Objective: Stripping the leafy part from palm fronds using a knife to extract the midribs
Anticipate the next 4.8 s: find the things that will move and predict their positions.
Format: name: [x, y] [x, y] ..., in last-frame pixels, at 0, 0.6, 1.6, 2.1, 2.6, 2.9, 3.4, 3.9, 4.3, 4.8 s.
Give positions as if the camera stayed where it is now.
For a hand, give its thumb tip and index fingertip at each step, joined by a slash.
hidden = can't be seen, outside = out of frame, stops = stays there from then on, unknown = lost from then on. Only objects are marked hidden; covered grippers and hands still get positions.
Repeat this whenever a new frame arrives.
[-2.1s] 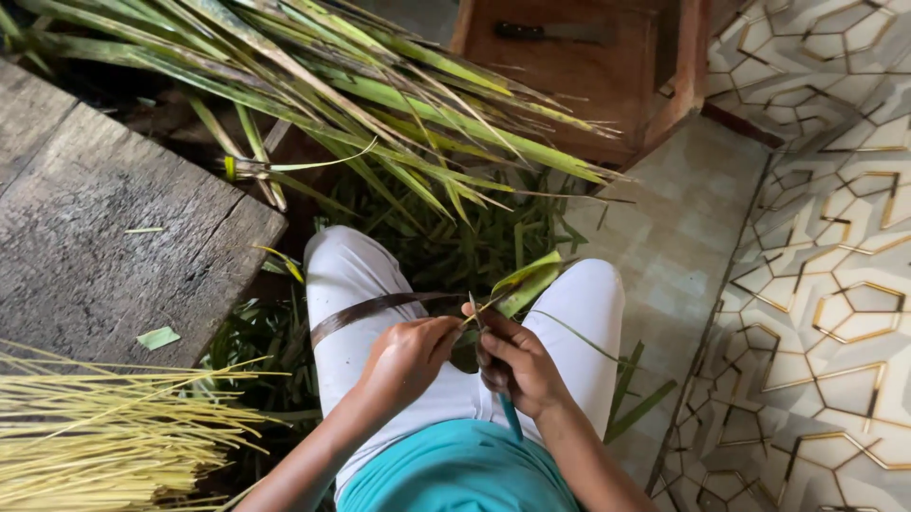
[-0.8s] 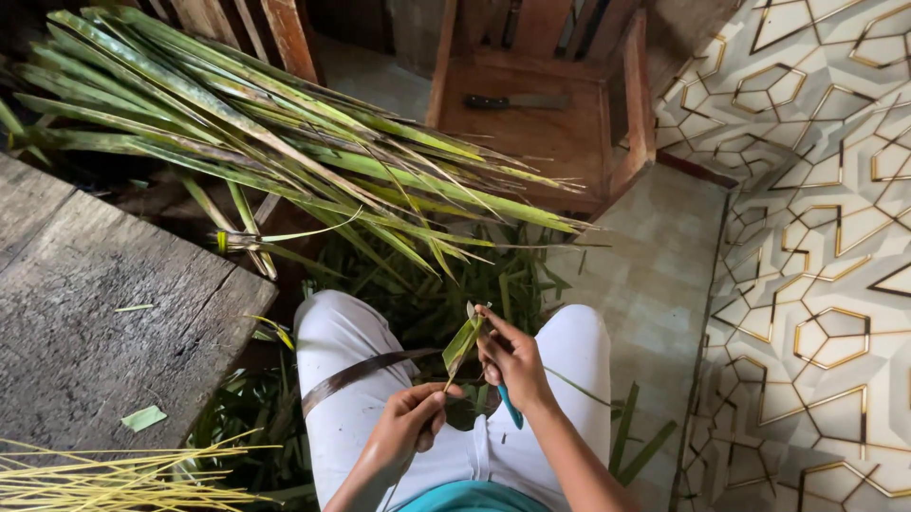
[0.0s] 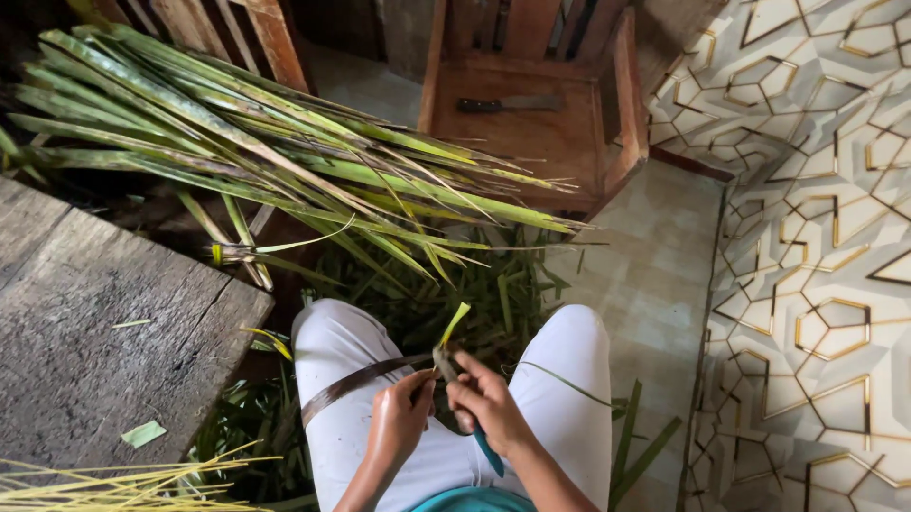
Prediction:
blue-handled knife: [470, 415] [471, 418] [489, 355] [476, 390] [482, 384] [471, 408] [485, 394] [494, 363] [501, 373] [484, 405]
left hand: [429, 387]/[437, 379] [428, 390]/[430, 384] [415, 385]/[413, 378] [429, 379]/[431, 375] [422, 380]/[422, 379] [425, 377]/[426, 371] [423, 382]/[428, 379] [428, 390]/[438, 394] [421, 384]/[426, 384] [428, 387]/[432, 378]
right hand: [452, 385]/[446, 363] [446, 395]/[429, 363] [478, 321]/[474, 296] [458, 355]/[446, 336] [458, 353]/[452, 321] [449, 368]/[436, 349] [463, 361]/[456, 335] [477, 328]/[464, 302] [480, 341]/[470, 308] [461, 370]/[448, 345]

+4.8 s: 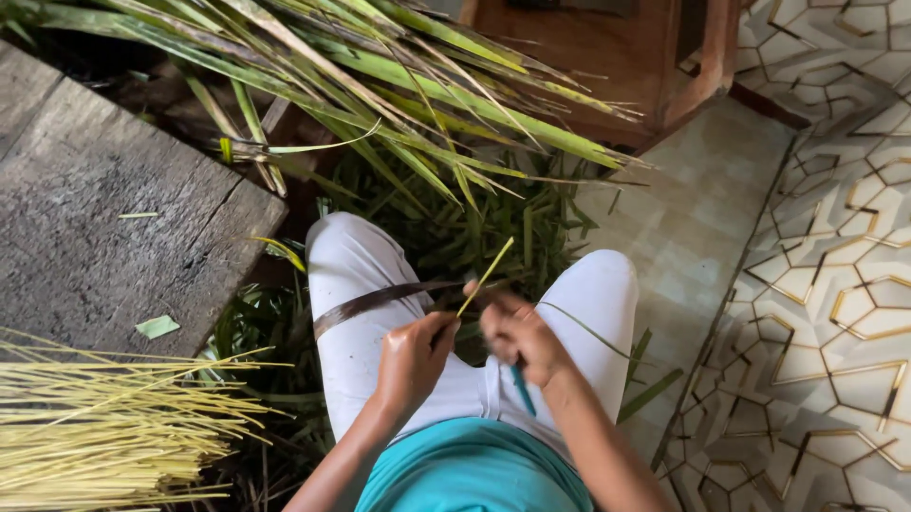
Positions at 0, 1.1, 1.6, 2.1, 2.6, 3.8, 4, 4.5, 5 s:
blue-handled knife: [508, 356] [535, 309] [500, 371] [520, 345] [527, 320] [531, 336] [522, 337] stops
palm leaflet with thin yellow midrib: [477, 287] [478, 297] [475, 289] [468, 290] [474, 296] [133, 409] [102, 399] hidden hidden
left hand: [453, 330]/[458, 322] [450, 335]/[449, 336] [451, 327]/[456, 340] [447, 331]/[448, 332] [449, 338]/[450, 333] [269, 362]/[275, 344] [203, 383]/[216, 365] [348, 313]/[333, 320] [367, 160]/[351, 149]
right hand: [488, 318]/[477, 290] [526, 272]/[520, 242] [480, 334]/[466, 301] [501, 306]/[493, 284] [517, 281]/[507, 248] [520, 300]/[509, 275] [512, 300]/[498, 277] stops

